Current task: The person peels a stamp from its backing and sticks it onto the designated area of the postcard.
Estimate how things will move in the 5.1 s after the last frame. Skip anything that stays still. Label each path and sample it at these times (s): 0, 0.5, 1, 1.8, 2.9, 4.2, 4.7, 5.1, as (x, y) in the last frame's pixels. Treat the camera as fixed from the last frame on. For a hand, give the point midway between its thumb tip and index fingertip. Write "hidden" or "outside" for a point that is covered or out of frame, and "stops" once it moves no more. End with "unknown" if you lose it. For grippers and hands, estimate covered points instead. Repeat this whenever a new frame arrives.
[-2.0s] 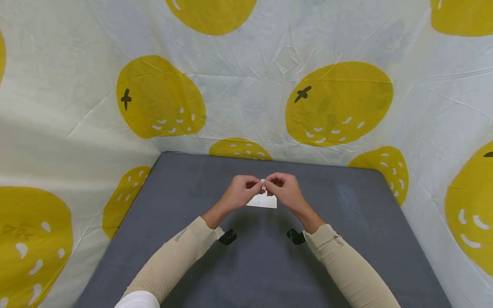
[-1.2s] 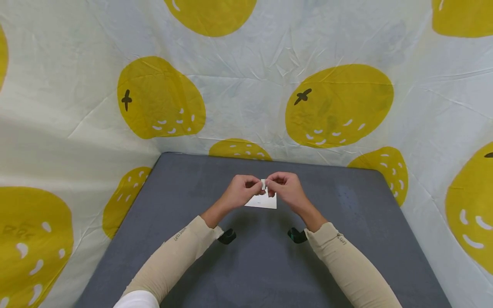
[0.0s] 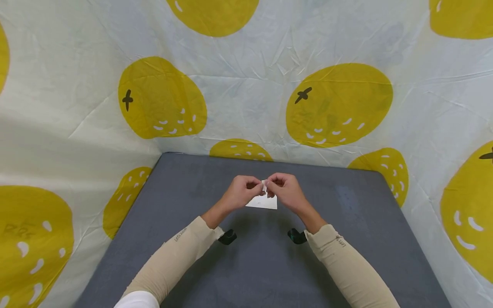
small white stamp backing paper: (265, 185) (269, 183) (270, 184) (272, 183) (287, 191) (304, 203) (300, 221) (304, 228)
right hand: (270, 185) (274, 183) (275, 183) (278, 184) (294, 191) (311, 204) stops

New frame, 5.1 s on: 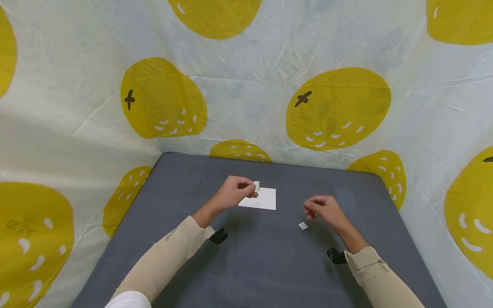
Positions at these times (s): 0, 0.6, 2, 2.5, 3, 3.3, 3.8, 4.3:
green postage stamp: (257, 187) (261, 190) (272, 194) stops
left hand: (262, 190) (266, 194) (276, 197) stops
right hand: (310, 207) (301, 204) (281, 197) stops

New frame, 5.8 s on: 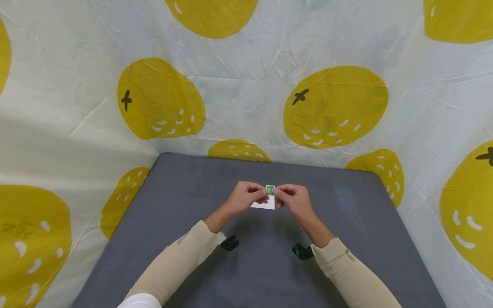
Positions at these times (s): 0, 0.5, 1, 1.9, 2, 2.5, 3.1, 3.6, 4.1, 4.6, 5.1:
left hand: (273, 194) (272, 191) (264, 189) (253, 191) (252, 191) (249, 191) stops

